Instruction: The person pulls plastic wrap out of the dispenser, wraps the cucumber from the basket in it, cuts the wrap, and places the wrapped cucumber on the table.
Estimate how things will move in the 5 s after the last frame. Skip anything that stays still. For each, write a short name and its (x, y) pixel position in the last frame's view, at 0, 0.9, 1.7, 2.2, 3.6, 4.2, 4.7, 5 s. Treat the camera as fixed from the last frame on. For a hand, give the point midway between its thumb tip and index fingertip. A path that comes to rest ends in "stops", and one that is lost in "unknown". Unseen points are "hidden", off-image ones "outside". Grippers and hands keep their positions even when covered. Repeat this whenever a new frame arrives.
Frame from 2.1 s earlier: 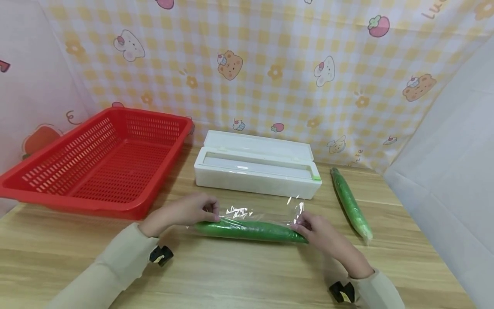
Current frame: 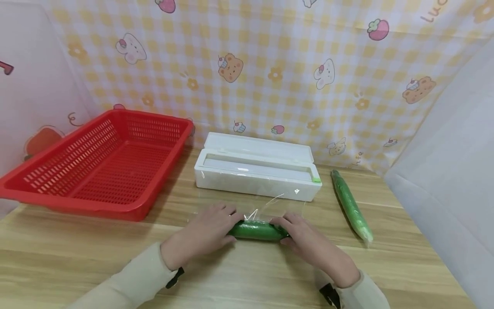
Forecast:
green cucumber: (253, 231) (253, 231) (251, 229) (250, 226) (250, 223) (250, 217) (253, 213) (252, 209)
clear plastic wrap sheet: (253, 211) (254, 211) (254, 210) (254, 208) (254, 204) (253, 201) stops
left hand: (237, 232) (231, 232) (232, 228) (231, 223) (231, 216) (227, 205) (240, 213) (239, 209)
right hand: (273, 233) (279, 235) (281, 232) (283, 229) (270, 226) (267, 218) (268, 214) (270, 213)

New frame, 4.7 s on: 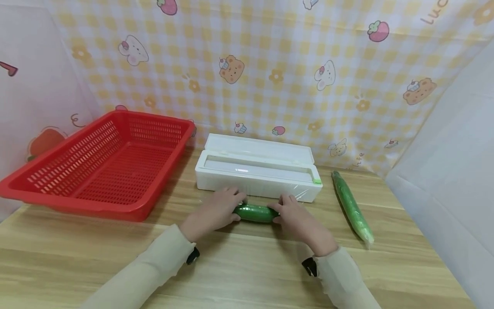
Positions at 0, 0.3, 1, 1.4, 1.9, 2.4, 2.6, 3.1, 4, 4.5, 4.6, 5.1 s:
green cucumber: (253, 213) (252, 209) (255, 203) stops
left hand: (240, 213) (240, 210) (240, 201) (240, 202) (240, 203) (250, 200) (266, 196) (308, 187) (314, 192) (313, 195) (313, 195) (310, 191)
right hand: (269, 215) (271, 213) (276, 205) (279, 205) (301, 195) (311, 193) (312, 194) (314, 196) stops

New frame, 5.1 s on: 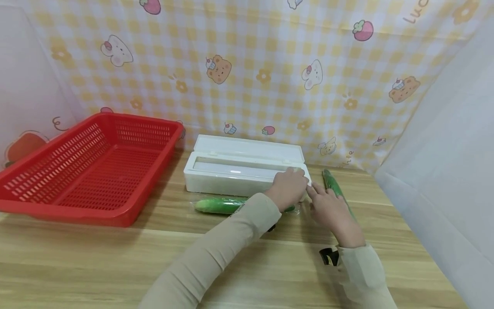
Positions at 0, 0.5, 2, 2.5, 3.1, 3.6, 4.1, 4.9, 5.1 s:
left hand: (300, 190) (286, 187) (280, 184) (261, 182) (247, 180) (240, 179) (203, 175) (186, 173) (193, 174)

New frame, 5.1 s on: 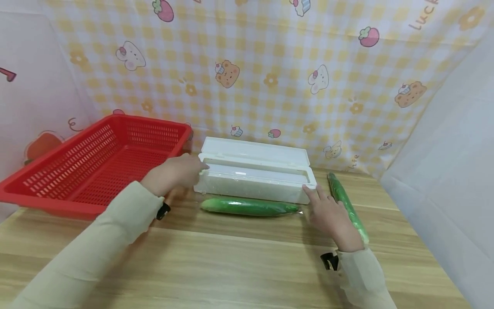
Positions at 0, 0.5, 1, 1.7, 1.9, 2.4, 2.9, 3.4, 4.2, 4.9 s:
green cucumber: (251, 207) (253, 208) (253, 213) (254, 227) (253, 234) (251, 236) (249, 232) (248, 230) (248, 225) (246, 220)
clear plastic wrap sheet: (251, 200) (257, 201) (259, 205) (257, 211) (255, 216) (253, 228) (252, 224) (252, 224) (251, 224) (248, 221)
left hand: (202, 175) (243, 207) (244, 208) (240, 230) (240, 237) (240, 240) (234, 232) (235, 227) (235, 228) (236, 219)
right hand: (307, 196) (307, 198) (307, 195) (287, 212) (267, 235) (265, 244) (262, 235) (265, 232) (268, 223) (258, 227)

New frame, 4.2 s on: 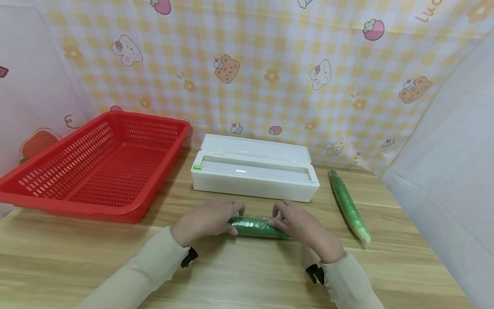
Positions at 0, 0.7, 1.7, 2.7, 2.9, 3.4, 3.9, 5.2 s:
green cucumber: (249, 227) (247, 221) (249, 216) (251, 214) (252, 210) (267, 178) (292, 199) (302, 217)
clear plastic wrap sheet: (252, 223) (248, 220) (250, 215) (253, 213) (255, 209) (270, 174) (293, 197) (305, 215)
left hand: (235, 227) (236, 219) (234, 216) (237, 213) (238, 213) (256, 198) (276, 222) (282, 235)
right hand: (268, 222) (259, 226) (261, 218) (274, 219) (276, 213) (303, 173) (290, 177) (381, 187)

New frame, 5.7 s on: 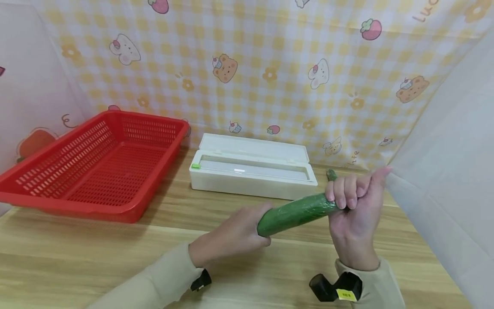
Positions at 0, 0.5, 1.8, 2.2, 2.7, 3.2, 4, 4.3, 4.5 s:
green cucumber: (299, 213) (296, 228) (300, 211) (308, 203) (304, 197) (313, 206) (306, 196) (308, 200) (313, 205)
clear plastic wrap sheet: (302, 211) (299, 226) (303, 209) (311, 202) (308, 196) (317, 206) (309, 196) (312, 200) (317, 205)
left hand: (271, 232) (266, 260) (269, 228) (265, 219) (251, 198) (263, 220) (240, 190) (247, 198) (250, 205)
right hand: (377, 184) (386, 193) (375, 182) (397, 183) (392, 182) (428, 195) (396, 181) (405, 185) (419, 189)

